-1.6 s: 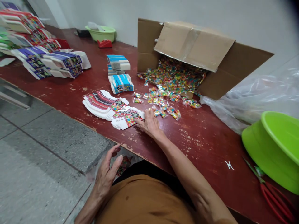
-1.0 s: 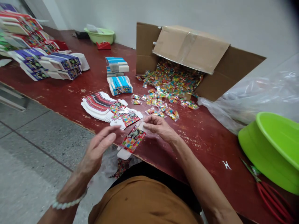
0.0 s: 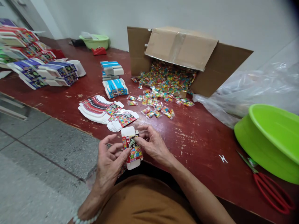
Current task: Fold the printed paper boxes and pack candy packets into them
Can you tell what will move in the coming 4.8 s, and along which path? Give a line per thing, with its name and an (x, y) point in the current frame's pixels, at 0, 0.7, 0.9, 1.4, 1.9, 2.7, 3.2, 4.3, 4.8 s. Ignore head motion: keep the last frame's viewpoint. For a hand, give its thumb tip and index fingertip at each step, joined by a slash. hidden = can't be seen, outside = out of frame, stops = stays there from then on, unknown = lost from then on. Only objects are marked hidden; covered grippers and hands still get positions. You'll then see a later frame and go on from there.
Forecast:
red printed paper box: (132, 149) (130, 160) (128, 160) (128, 157) (136, 169) (119, 159) (119, 158) (119, 166) hidden
small clear candy packet: (150, 114) (150, 114) (150, 114) (150, 114) (151, 114) (122, 140) hidden hidden hidden
left hand: (132, 147)/(117, 136) (130, 148)/(125, 140) (129, 144)/(135, 145) (126, 140)/(138, 144) (136, 160)/(137, 156) (122, 160)/(124, 147) (116, 143)/(126, 143) (124, 150)/(127, 145) (111, 149)/(110, 144)
right hand: (135, 138)/(136, 131) (130, 143)/(132, 144) (129, 144)/(131, 148) (131, 143)/(131, 145) (148, 114)/(149, 110) (120, 139)/(125, 134) (126, 141)/(125, 131) (123, 160)/(122, 160) (128, 120)/(135, 115)

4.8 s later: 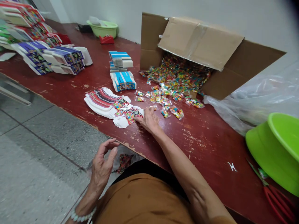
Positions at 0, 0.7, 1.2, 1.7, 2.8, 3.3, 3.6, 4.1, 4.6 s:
red printed paper box: (131, 115) (140, 158) (141, 144) (140, 161) (136, 157) (127, 175) (123, 170) (140, 158) (137, 159)
small clear candy packet: (174, 110) (174, 110) (174, 110) (174, 110) (174, 110) (174, 110) (179, 116) hidden hidden
left hand: (117, 146)/(116, 140) (149, 165)/(154, 158) (147, 150)/(138, 138) (140, 148)/(137, 149) (139, 142)/(140, 137) (127, 174)/(123, 168) (126, 173)/(127, 167) (143, 169)/(147, 152) (139, 146)/(142, 143)
right hand: (135, 117)/(142, 111) (143, 138)/(139, 133) (145, 140)/(146, 140) (144, 143)/(147, 145) (141, 148)/(140, 152) (180, 111)/(181, 110) (178, 115)/(179, 115) (146, 152)/(144, 158) (139, 151)/(142, 139)

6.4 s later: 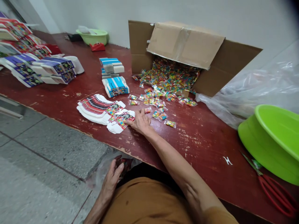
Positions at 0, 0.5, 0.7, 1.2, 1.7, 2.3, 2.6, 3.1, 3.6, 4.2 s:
red printed paper box: (123, 119) (129, 142) (126, 159) (121, 162) (127, 153) (133, 154) (130, 162) (131, 166) (129, 162) (132, 163)
left hand: (122, 161)/(122, 157) (109, 145)/(111, 133) (129, 153)/(138, 156) (131, 157)/(132, 158) (141, 158)/(138, 153) (135, 153)/(120, 140) (129, 148)/(128, 146) (129, 147)/(139, 152) (126, 144)/(137, 155) (124, 144)/(136, 138)
right hand: (127, 121)/(134, 115) (135, 125)/(137, 123) (128, 137)/(130, 134) (126, 147)/(127, 129) (127, 145)/(130, 145) (134, 146)/(135, 137) (133, 145)/(136, 143) unknown

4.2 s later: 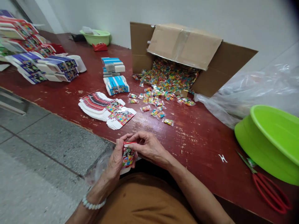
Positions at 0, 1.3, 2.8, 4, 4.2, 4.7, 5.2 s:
red printed paper box: (129, 156) (132, 169) (128, 165) (125, 163) (124, 162) (120, 165) hidden
small clear candy packet: (168, 122) (162, 120) (129, 153) hidden hidden hidden hidden
left hand: (121, 137)/(133, 134) (131, 150)/(133, 146) (130, 171)/(136, 151) (122, 144)/(135, 143) (120, 144)/(135, 144) (123, 148)/(129, 144) (120, 155)/(121, 152)
right hand: (126, 145)/(130, 146) (157, 124)/(155, 121) (132, 153)/(127, 151) (122, 151)/(128, 152) (122, 151)/(126, 152) (122, 159)/(121, 159) (126, 117)/(133, 111)

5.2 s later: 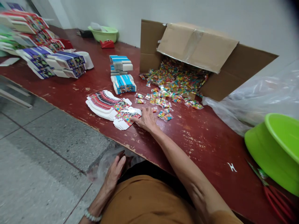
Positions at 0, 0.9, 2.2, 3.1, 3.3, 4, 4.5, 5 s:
red printed paper box: (130, 117) (140, 157) (139, 157) (138, 155) (139, 153) (139, 172) (129, 165) (137, 159)
small clear candy packet: (168, 117) (168, 117) (168, 117) (168, 117) (168, 117) (169, 116) (148, 140) hidden
left hand: (126, 156)/(126, 152) (149, 161)/(152, 158) (139, 142)/(136, 144) (140, 139)/(148, 148) (139, 139)/(148, 147) (140, 166)/(140, 162) (135, 169)/(135, 162) (139, 148)/(144, 148)
right hand: (133, 117)/(140, 111) (144, 136)/(141, 133) (141, 142)/(145, 143) (141, 140)/(141, 141) (142, 137)/(142, 139) (166, 116)/(169, 114) (150, 135)/(152, 134) (144, 142)/(143, 141)

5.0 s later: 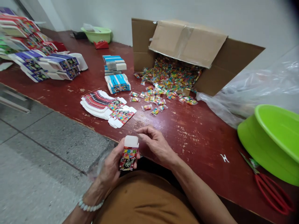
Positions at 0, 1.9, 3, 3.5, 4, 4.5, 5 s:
red printed paper box: (124, 116) (125, 116) (128, 141) (131, 150) (134, 139) (136, 147) (135, 149)
left hand: (130, 144)/(136, 144) (105, 147)/(105, 146) (138, 153)/(138, 152) (139, 160)/(138, 156) (139, 140)/(132, 132) (135, 139)/(128, 137) (136, 138)/(126, 132)
right hand: (135, 138)/(135, 137) (132, 109)/(134, 109) (130, 145)/(129, 138) (134, 159)/(128, 145) (137, 132)/(136, 136) (137, 134)/(138, 135) (137, 134)/(138, 136)

